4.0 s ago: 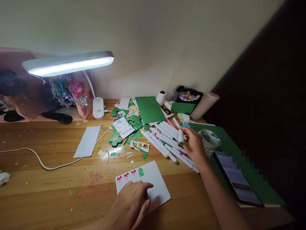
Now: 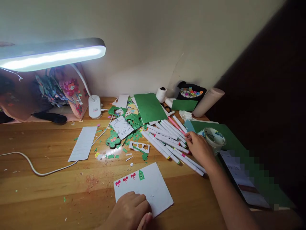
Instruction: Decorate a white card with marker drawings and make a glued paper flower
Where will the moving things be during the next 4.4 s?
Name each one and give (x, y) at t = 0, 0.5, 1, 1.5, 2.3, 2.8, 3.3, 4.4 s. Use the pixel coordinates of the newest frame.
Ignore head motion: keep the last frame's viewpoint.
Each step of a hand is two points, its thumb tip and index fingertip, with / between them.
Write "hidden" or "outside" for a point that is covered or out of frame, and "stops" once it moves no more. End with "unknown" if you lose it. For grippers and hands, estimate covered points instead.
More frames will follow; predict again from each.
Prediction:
white marker with pink ends: hidden (179, 128) (169, 159) (154, 176) outside (172, 200) (189, 164) (172, 166)
left hand: (150, 214)/(144, 221) (150, 216)/(145, 223) (144, 202)/(149, 203) (147, 200)/(146, 201) (145, 210)/(154, 197) (151, 222)/(153, 217) outside (153, 221)/(149, 216)
right hand: (186, 139)/(185, 138) (188, 135)/(189, 136) (182, 135)/(186, 146) (165, 146)/(168, 157) (156, 212)/(172, 227) (145, 213)/(148, 209) (170, 162)/(167, 159) (148, 165)/(157, 171)

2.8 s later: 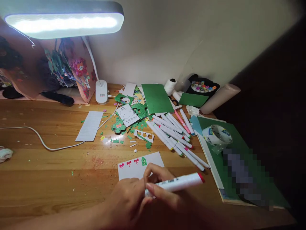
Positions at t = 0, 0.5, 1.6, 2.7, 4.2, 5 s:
white marker with pink ends: (175, 185) (197, 154) (176, 156) stops
left hand: (154, 200)/(154, 197) (156, 213)/(152, 216) (153, 200)/(149, 196) (155, 202)/(149, 194) (155, 202)/(150, 192) (155, 203)/(151, 191)
right hand: (150, 192)/(151, 189) (177, 150)/(173, 148) (151, 152)/(160, 159) stops

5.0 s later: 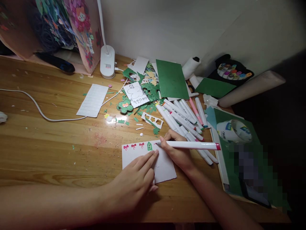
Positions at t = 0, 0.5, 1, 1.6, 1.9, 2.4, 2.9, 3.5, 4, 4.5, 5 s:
right hand: (160, 138)/(167, 146) (160, 138)/(167, 146) (160, 137)/(168, 146) (159, 139)/(166, 146) (158, 139)/(166, 147) (158, 139)/(166, 147) (158, 139)/(165, 147) (160, 137)/(168, 146) (159, 138)/(168, 146) (159, 138)/(167, 146) (157, 141)/(162, 137)

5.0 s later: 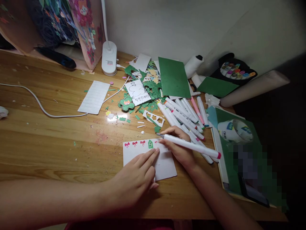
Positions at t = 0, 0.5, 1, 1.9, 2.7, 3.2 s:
white marker with pink ends: (189, 146) (190, 143) (189, 144) (191, 148) (198, 167) (198, 204)
left hand: (158, 185)/(153, 171) (158, 185)/(152, 172) (158, 186)/(153, 171) (157, 183)/(153, 173) (159, 174)/(147, 171) (160, 197)/(160, 187)
right hand: (158, 139)/(163, 135) (159, 137)/(167, 145) (159, 138)/(166, 146) (160, 139)/(169, 145) (179, 173)/(170, 168) (156, 201)/(154, 185)

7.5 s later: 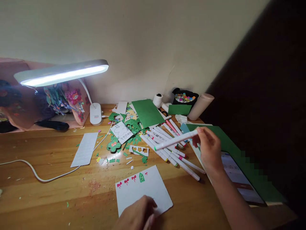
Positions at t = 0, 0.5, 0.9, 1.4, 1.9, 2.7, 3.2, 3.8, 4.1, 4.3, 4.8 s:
white card with drawings: (143, 194) (143, 194) (143, 194) (141, 200) (143, 200) (143, 200) (143, 200) (136, 209) stops
white marker with green ends: (176, 140) (153, 189) (151, 181) (165, 209) (161, 187) hidden hidden (179, 211) (158, 170) (164, 172) (168, 176)
right hand: (195, 129)/(195, 136) (157, 152)/(164, 164) (145, 182)/(148, 180) (149, 201)/(162, 211) (152, 211)/(147, 194) outside unknown

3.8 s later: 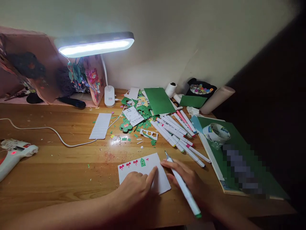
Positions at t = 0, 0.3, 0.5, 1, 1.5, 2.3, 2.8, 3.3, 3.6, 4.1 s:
white marker with green ends: (183, 185) (168, 150) (173, 153) (176, 157) stops
left hand: (150, 189)/(155, 172) (148, 184)/(153, 176) (147, 179)/(152, 175) (146, 183)/(155, 177) (143, 182)/(156, 172) stops
right hand: (170, 174)/(161, 164) (158, 149)/(151, 143) (155, 152)/(154, 149) (155, 155)/(158, 154) (154, 153)/(160, 157) (154, 153)/(161, 157) (153, 155)/(161, 158) (157, 151)/(164, 156) (155, 153)/(163, 158) (154, 154)/(162, 158)

